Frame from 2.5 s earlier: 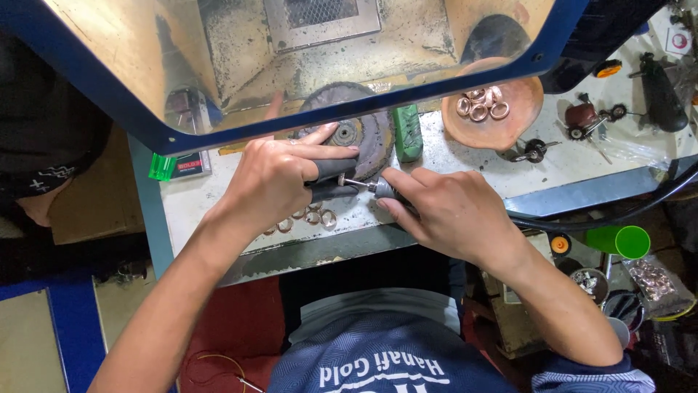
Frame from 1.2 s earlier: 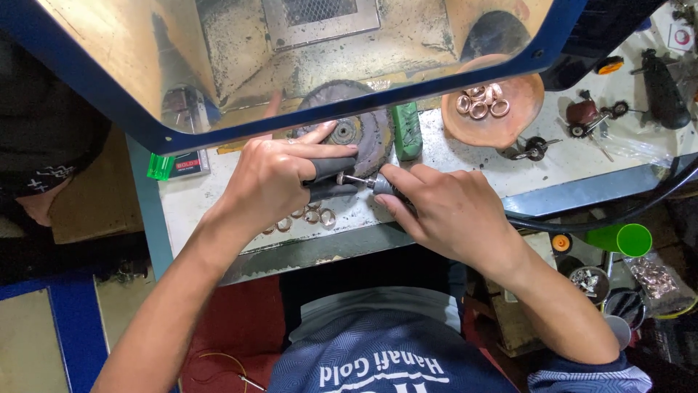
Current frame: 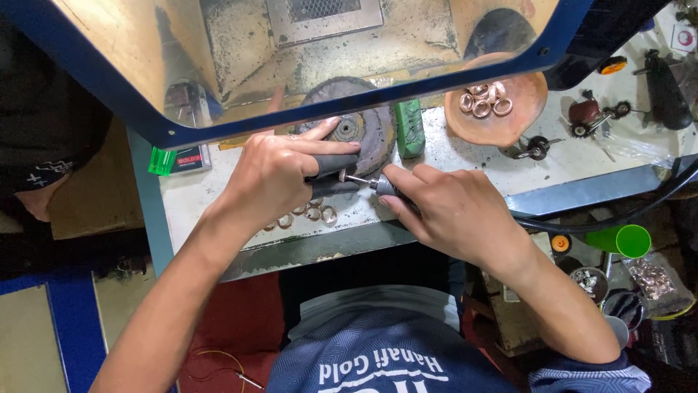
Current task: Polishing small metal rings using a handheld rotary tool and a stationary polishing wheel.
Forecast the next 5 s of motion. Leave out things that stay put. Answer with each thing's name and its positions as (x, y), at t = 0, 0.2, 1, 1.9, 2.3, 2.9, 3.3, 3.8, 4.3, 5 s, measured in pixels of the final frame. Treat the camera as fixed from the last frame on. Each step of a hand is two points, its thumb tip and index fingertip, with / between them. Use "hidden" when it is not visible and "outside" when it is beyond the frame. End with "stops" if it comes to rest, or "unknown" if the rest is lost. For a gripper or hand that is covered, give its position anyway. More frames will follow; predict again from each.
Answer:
handheld rotary tool: (389, 189) (390, 187) (390, 184) (465, 186) (471, 200) (441, 252) (447, 243) (506, 190) (468, 107) (421, 184)
left hand: (294, 173)/(294, 205) (291, 172)/(285, 202) (290, 174)/(287, 200) (267, 201)/(301, 205) (329, 240)/(287, 201) (360, 287)/(362, 284) (404, 271)/(391, 248) (362, 248)/(347, 204) (357, 259)/(354, 226) (352, 238)/(321, 216)
right hand: (386, 201)/(394, 174) (387, 200)/(390, 170) (385, 198)/(394, 172) (454, 195)/(460, 164) (442, 215)/(455, 184) (406, 284)/(403, 246) (409, 266)/(412, 246) (480, 187)/(494, 164) (507, 123)/(506, 151) (427, 201)/(423, 176)

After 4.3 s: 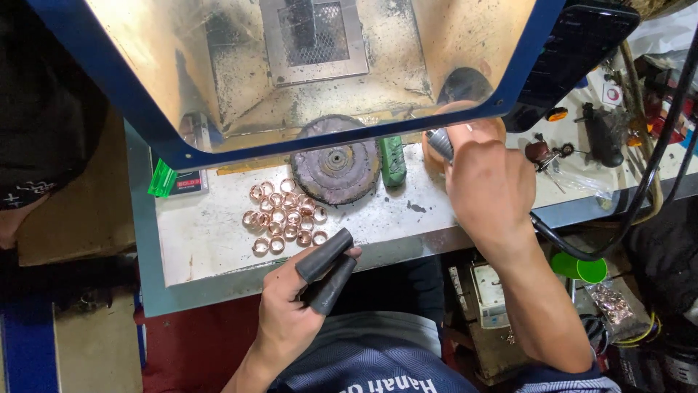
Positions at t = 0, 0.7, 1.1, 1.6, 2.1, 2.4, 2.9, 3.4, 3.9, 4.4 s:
handheld rotary tool: (443, 144) (405, 209) (358, 177) (365, 182) (436, 193) (429, 191) (427, 189) (391, 219) (382, 209) (382, 211)
left hand: (349, 273)/(347, 243) (345, 255)/(316, 234) (325, 228)/(325, 218) (348, 208)/(338, 190) (345, 202)/(342, 189) (347, 203)/(344, 187) (347, 204)/(344, 188) (343, 207)/(342, 191) (346, 208)/(345, 190) (349, 208)/(344, 192)
right hand: (475, 158)/(475, 181) (410, 224)/(406, 201) (341, 199)/(354, 195) (347, 198)/(357, 181) (424, 190)/(438, 178) (419, 190)/(435, 176) (416, 189)/(434, 176) (386, 232)/(393, 206) (379, 220)/(384, 201) (382, 221)/(379, 197)

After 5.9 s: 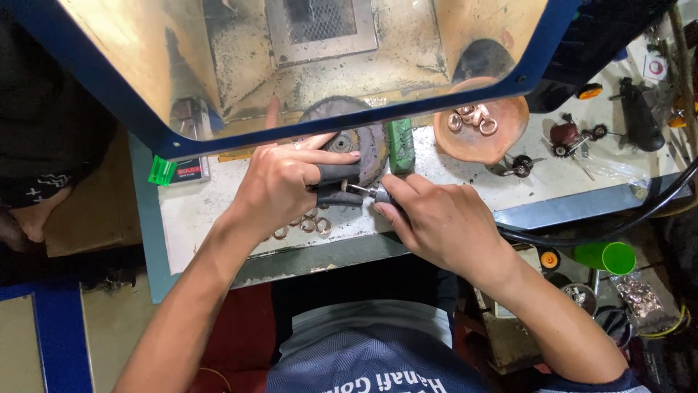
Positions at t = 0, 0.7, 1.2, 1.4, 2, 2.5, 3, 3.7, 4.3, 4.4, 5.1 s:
left hand: (344, 181)/(347, 190) (333, 176)/(347, 189) (333, 176)/(346, 193) (322, 176)/(333, 200) (304, 180)/(307, 209) (350, 187)/(355, 184) (348, 182)/(355, 181) (327, 179)/(342, 194) (331, 179)/(344, 195) (308, 179)/(334, 199) (304, 181)/(330, 200)

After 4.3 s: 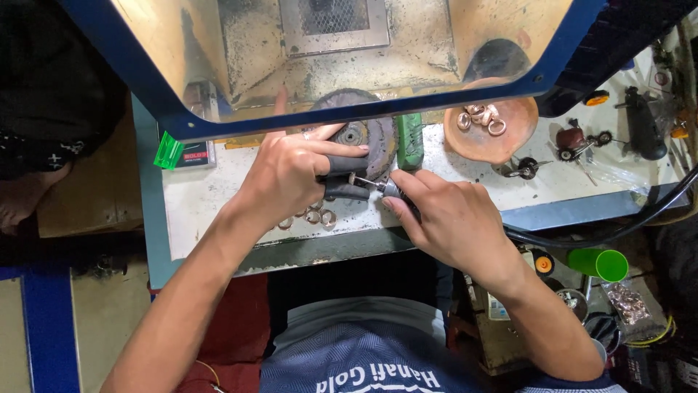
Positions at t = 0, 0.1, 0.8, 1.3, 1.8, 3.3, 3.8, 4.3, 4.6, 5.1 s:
handheld rotary tool: (394, 190) (394, 191) (395, 191) (393, 191) (393, 191) (445, 208) (445, 207) (447, 208) (441, 209) (512, 282)
large clear plastic bag of jewelry pieces: hidden hidden hidden hidden hidden hidden hidden outside (44, 382) (575, 209)
left hand: (340, 171)/(354, 188) (318, 170)/(344, 191) (314, 172)/(340, 192) (318, 168)/(342, 189) (331, 168)/(353, 185) unknown
right hand: (389, 202)/(395, 178) (390, 202)/(395, 177) (389, 204)/(398, 180) (389, 201)/(395, 175) (390, 202)/(395, 176) (432, 210)/(434, 188) (433, 210)/(434, 189) (434, 212)/(437, 189) (426, 216)/(435, 191) (466, 231)/(467, 232)

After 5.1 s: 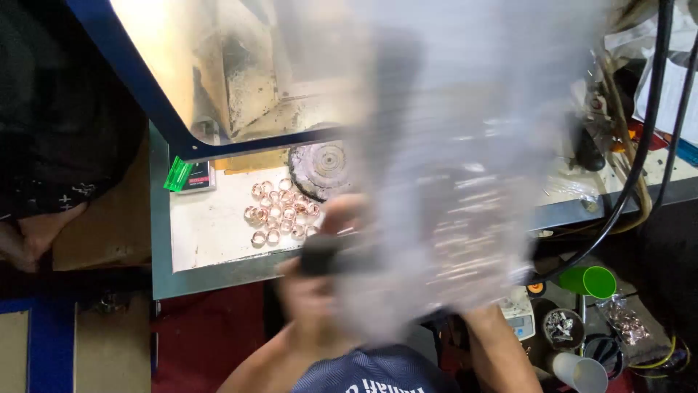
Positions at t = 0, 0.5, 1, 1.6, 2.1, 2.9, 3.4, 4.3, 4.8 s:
handheld rotary tool: (480, 284) (404, 214) (403, 214) (427, 203) (434, 150) (403, 192) (400, 206) (350, 175) (405, 204)
large clear plastic bag of jewelry pieces: (464, 186) (669, 115) (670, 101) (536, 114) stops
left hand: (355, 255)/(384, 220) (649, 160)/(618, 131) (635, 203)/(599, 160) (425, 313)/(428, 288) (342, 265)/(346, 245) (331, 251)/(331, 230) (332, 251)/(317, 222) (335, 208)/(328, 192) (322, 209)/(332, 198)
right hand: (436, 240)/(438, 241) (396, 223)/(408, 200) (395, 221)/(407, 200) (410, 210)/(421, 187) (455, 157)/(450, 154) (434, 183)/(417, 180) (393, 212)/(387, 194) (336, 192)/(338, 179) (388, 218)/(403, 194)

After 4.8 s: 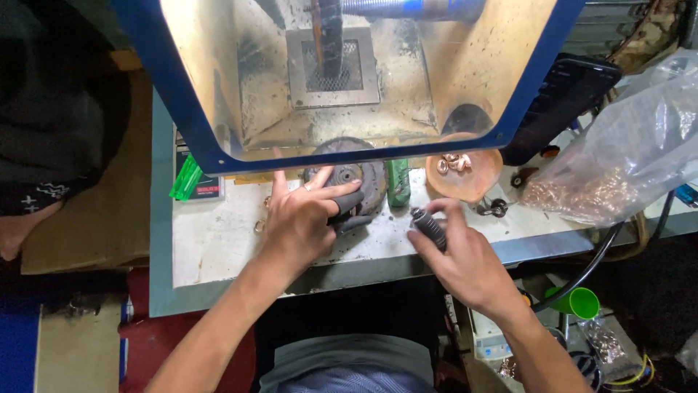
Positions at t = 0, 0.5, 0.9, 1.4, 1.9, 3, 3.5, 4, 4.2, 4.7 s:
handheld rotary tool: (429, 227) (434, 211) (433, 211) (408, 229) (391, 226) stops
left hand: (338, 224)/(350, 214) (348, 222)/(353, 208) (352, 222)/(350, 210) (362, 221)/(353, 212) (359, 221)/(353, 208) (334, 217)/(343, 221) (341, 220)/(364, 208) (355, 218)/(365, 206) stops
right hand: (412, 240)/(425, 216) (425, 210)/(438, 202) (425, 211)/(440, 199) (396, 244)/(402, 221) (388, 236)/(392, 217) stops

